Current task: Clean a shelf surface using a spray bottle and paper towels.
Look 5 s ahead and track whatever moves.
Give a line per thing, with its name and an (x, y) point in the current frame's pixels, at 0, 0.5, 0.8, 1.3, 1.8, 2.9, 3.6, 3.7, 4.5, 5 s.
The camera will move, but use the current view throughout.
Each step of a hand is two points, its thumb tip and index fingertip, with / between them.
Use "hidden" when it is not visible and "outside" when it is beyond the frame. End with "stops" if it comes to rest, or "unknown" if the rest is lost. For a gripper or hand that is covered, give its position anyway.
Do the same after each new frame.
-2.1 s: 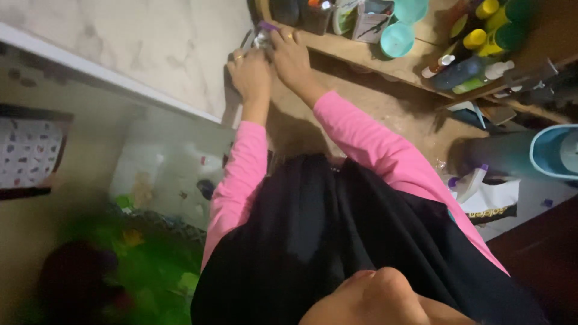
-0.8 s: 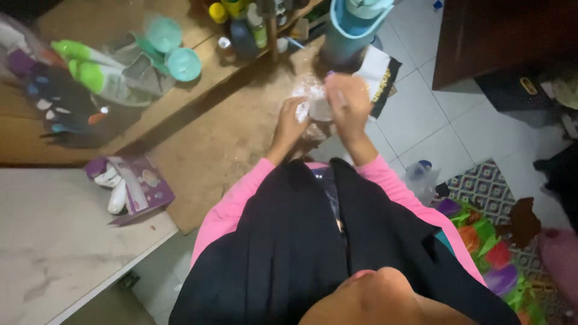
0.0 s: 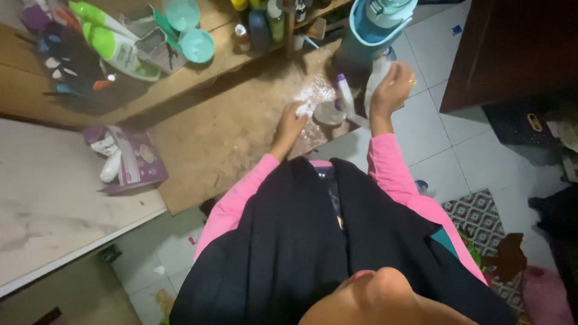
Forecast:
clear spray bottle with white and purple trigger: (336, 108) (336, 108) (336, 108) (336, 108) (336, 108) (336, 108) (298, 120) (288, 122) (271, 139) (264, 146)
white paper towel sheet: (378, 79) (349, 71) (284, 93) (264, 116) (273, 127) (291, 133) (269, 137) (258, 140) (206, 146) (196, 154)
left hand: (306, 116)/(305, 103) (303, 107)/(297, 82) (275, 118)/(285, 112) (250, 139)/(257, 133) (271, 141)/(245, 121) (281, 129)/(277, 123) (256, 138)/(251, 132) (245, 142)/(240, 136) (193, 154)/(180, 153) (185, 165)/(174, 155)
right hand: (394, 65)/(396, 63) (389, 69)/(399, 61) (297, 76)/(303, 63) (282, 101)/(283, 101) (268, 112)/(270, 105) (325, 114)/(340, 116) (289, 122)/(291, 101) (283, 127)/(279, 106) (265, 145)/(256, 129) (262, 154)/(248, 139)

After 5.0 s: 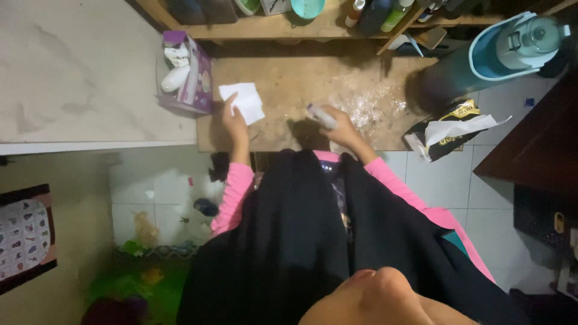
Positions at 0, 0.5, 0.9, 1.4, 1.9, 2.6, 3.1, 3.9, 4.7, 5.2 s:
clear spray bottle with white and purple trigger: (325, 123) (374, 121) (401, 105) (403, 97) stops
white paper towel sheet: (243, 102) (281, 95) (298, 92) (302, 95) (322, 95) (359, 65) (331, 66) (314, 75) (304, 71) hidden
left hand: (236, 107)/(232, 92) (270, 94)/(274, 80) (286, 93)/(293, 76) (293, 100)/(294, 80) (310, 105)/(313, 80) (303, 94)/(302, 87) (303, 92)/(300, 83) (298, 94)/(296, 85) (288, 98)/(286, 89) (286, 100)/(283, 91)
right hand: (319, 129)/(315, 110) (368, 107)/(376, 96) (402, 94)/(420, 85) (405, 112)/(455, 107) (322, 110)/(328, 81) (362, 64)/(368, 61) (332, 71)/(333, 57) (323, 78)/(316, 76) (312, 70)/(310, 68) (357, 58)/(359, 54)

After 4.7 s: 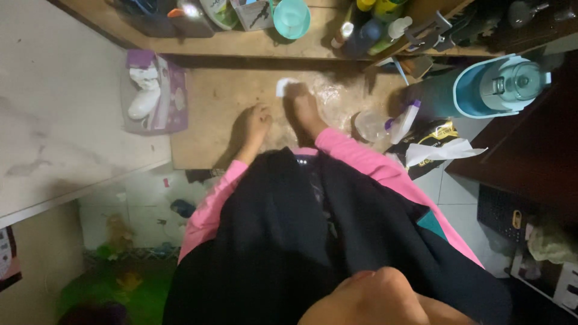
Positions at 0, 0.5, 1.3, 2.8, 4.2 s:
white paper towel sheet: (286, 88) hidden hidden (265, 77) (247, 79)
left hand: (270, 115)/(267, 105) (267, 118)/(264, 109) (263, 116)/(261, 108) (249, 110)/(245, 97) (247, 111)/(235, 83)
right hand: (295, 88)/(292, 85) (339, 70)/(341, 66) (329, 73)/(330, 75) (257, 87)/(256, 82) (248, 98)/(239, 88)

